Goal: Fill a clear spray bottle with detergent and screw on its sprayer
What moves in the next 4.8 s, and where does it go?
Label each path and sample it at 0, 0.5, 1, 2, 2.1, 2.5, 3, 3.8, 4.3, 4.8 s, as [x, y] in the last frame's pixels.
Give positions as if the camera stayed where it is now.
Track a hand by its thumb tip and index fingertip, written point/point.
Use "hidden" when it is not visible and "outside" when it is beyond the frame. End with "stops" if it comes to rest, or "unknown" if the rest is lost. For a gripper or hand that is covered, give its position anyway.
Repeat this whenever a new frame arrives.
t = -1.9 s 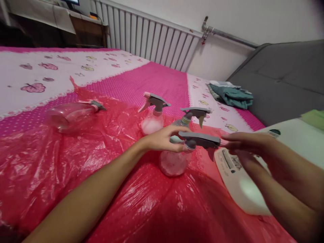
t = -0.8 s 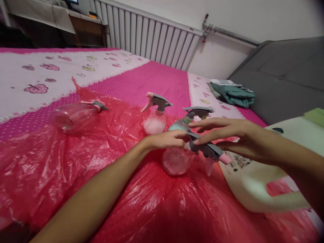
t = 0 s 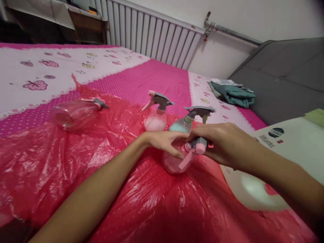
clear pink spray bottle: [177, 159] [176, 160] [176, 161] [176, 160] [175, 160] [178, 161] [179, 162] [189, 171] [184, 170] [186, 173]
grey and pink sprayer head: [198, 144] [194, 136] [197, 136] [199, 139] [198, 139] [199, 141] [198, 139] [206, 147] [203, 145] [205, 151]
left hand: [186, 163]/[194, 151] [185, 167]/[202, 149] [191, 160]/[193, 153] [183, 173]/[195, 158] [185, 171]/[196, 158] [178, 177]/[193, 156] [169, 159]/[174, 147] [196, 186]/[193, 156] [192, 185]/[189, 153] [194, 186]/[192, 155]
right hand: [193, 146]/[192, 148] [185, 145]/[193, 144] [183, 145]/[192, 147] [186, 152]/[188, 147] [187, 151]/[189, 146] [184, 151]/[185, 143] [186, 152]/[185, 144] [199, 163]/[196, 151] [195, 158]/[189, 148] [193, 161]/[193, 155]

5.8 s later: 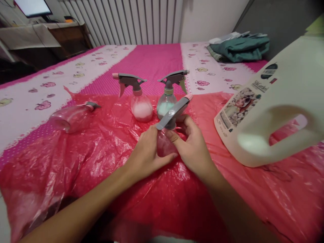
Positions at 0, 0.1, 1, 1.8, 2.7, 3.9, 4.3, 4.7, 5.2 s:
clear pink spray bottle: [166, 143] [165, 143] [165, 142] [166, 144] [166, 143] [173, 137] [171, 137] [157, 130] [154, 135]
grey and pink sprayer head: [173, 113] [172, 114] [174, 113] [177, 116] [178, 114] [202, 107] [198, 108] [170, 105] [162, 111]
left hand: [177, 153]/[170, 128] [176, 153]/[169, 129] [175, 153]/[167, 126] [176, 156]/[169, 127] [176, 153]/[171, 125] [181, 154]/[171, 125] [180, 153]/[167, 124] [167, 143]/[156, 119] [159, 126]/[156, 115]
right hand: [164, 128]/[168, 119] [163, 129]/[166, 118] [170, 125]/[164, 123] [165, 128]/[163, 129] [166, 123]/[158, 119] [182, 115]/[176, 115] [178, 115]/[173, 115] [166, 131]/[167, 117] [156, 142]/[161, 121]

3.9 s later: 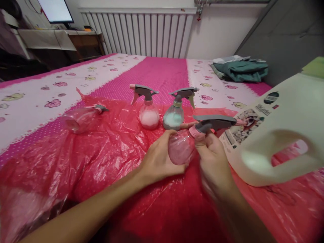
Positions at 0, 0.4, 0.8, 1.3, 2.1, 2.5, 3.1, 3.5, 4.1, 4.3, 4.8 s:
clear pink spray bottle: [181, 147] [178, 147] [163, 138] [161, 143] [156, 152] [160, 150] [159, 151] [158, 152] [157, 156] [153, 158] [148, 150]
grey and pink sprayer head: [214, 123] [209, 124] [180, 115] [171, 120] [160, 128] [166, 127] [171, 125] [172, 126] [176, 132] [178, 130] [172, 126]
left hand: [187, 165]/[178, 135] [186, 164]/[175, 134] [173, 152]/[164, 128] [170, 136]/[166, 124] [166, 138]/[169, 130] [171, 138]/[174, 134] [166, 135]/[167, 138] [166, 135]/[169, 133] [169, 139]/[171, 138] [171, 139]/[173, 135] [140, 112]/[147, 110]
right hand: [195, 129]/[187, 127] [191, 128]/[184, 127] [175, 141]/[175, 127] [163, 150]/[169, 130] [155, 159]/[156, 140] [154, 158]/[157, 138] [156, 159]/[162, 137] [158, 159]/[161, 139] [159, 160]/[163, 143] [159, 160]/[164, 140] [162, 159]/[163, 136]

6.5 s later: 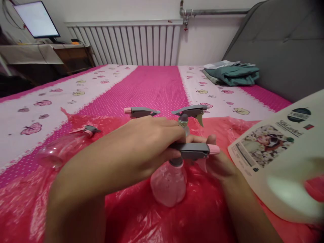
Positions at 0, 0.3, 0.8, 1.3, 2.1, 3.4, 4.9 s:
clear pink spray bottle: [169, 184] [170, 171] [153, 161] [165, 162] [169, 162] [169, 163] [164, 176]
grey and pink sprayer head: [190, 151] [189, 144] [169, 138] [184, 138] [184, 134] [188, 137] [196, 145]
left hand: [181, 151]/[178, 157] [178, 140]/[173, 148] [159, 137]/[159, 141] [182, 141]/[174, 145] [186, 141]/[189, 138] [192, 144]/[185, 142] [212, 159]/[195, 147]
right hand: [214, 133]/[183, 152] [219, 132]/[189, 147] [175, 152]/[176, 146] [196, 140]/[190, 146] [192, 138]/[189, 138] [199, 136]/[203, 135] [197, 144]/[194, 149]

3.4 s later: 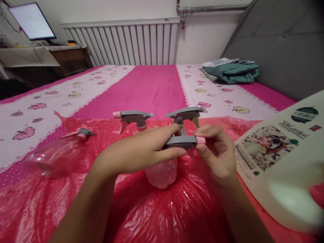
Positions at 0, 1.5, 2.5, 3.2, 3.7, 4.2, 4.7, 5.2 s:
clear pink spray bottle: [161, 171] [157, 187] [156, 186] [156, 187] [156, 186] [159, 179] stops
grey and pink sprayer head: [181, 142] [191, 150] [190, 149] [192, 150] [190, 148] [181, 145] [165, 148] [177, 155]
left hand: [186, 150]/[179, 147] [207, 167]/[189, 153] [205, 166]/[191, 149] [209, 164]/[189, 151] [209, 164]/[190, 151] [192, 156]/[180, 150] [162, 165]/[159, 156] [160, 169]/[159, 164]
right hand: [193, 141]/[197, 140] [191, 150]/[189, 154] [195, 147]/[190, 144] [195, 145]/[190, 147] [195, 147]/[191, 145] [188, 143]/[185, 146] [163, 165]/[167, 160] [159, 191]/[151, 160]

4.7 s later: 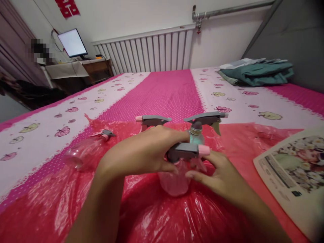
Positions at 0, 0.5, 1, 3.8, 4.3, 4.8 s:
clear pink spray bottle: [175, 180] [176, 180] [177, 185] [183, 197] stops
grey and pink sprayer head: [185, 151] [197, 159] [207, 166] [222, 174] [214, 170] [205, 167]
left hand: [182, 168]/[179, 159] [179, 172]/[179, 167] [194, 182]/[186, 170] [216, 182]/[200, 167] [206, 184]/[195, 168] [208, 202]/[205, 159]
right hand: [182, 169]/[186, 163] [177, 194]/[169, 162] [180, 198]/[172, 168] [189, 215]/[171, 181] [184, 212]/[170, 179] unknown

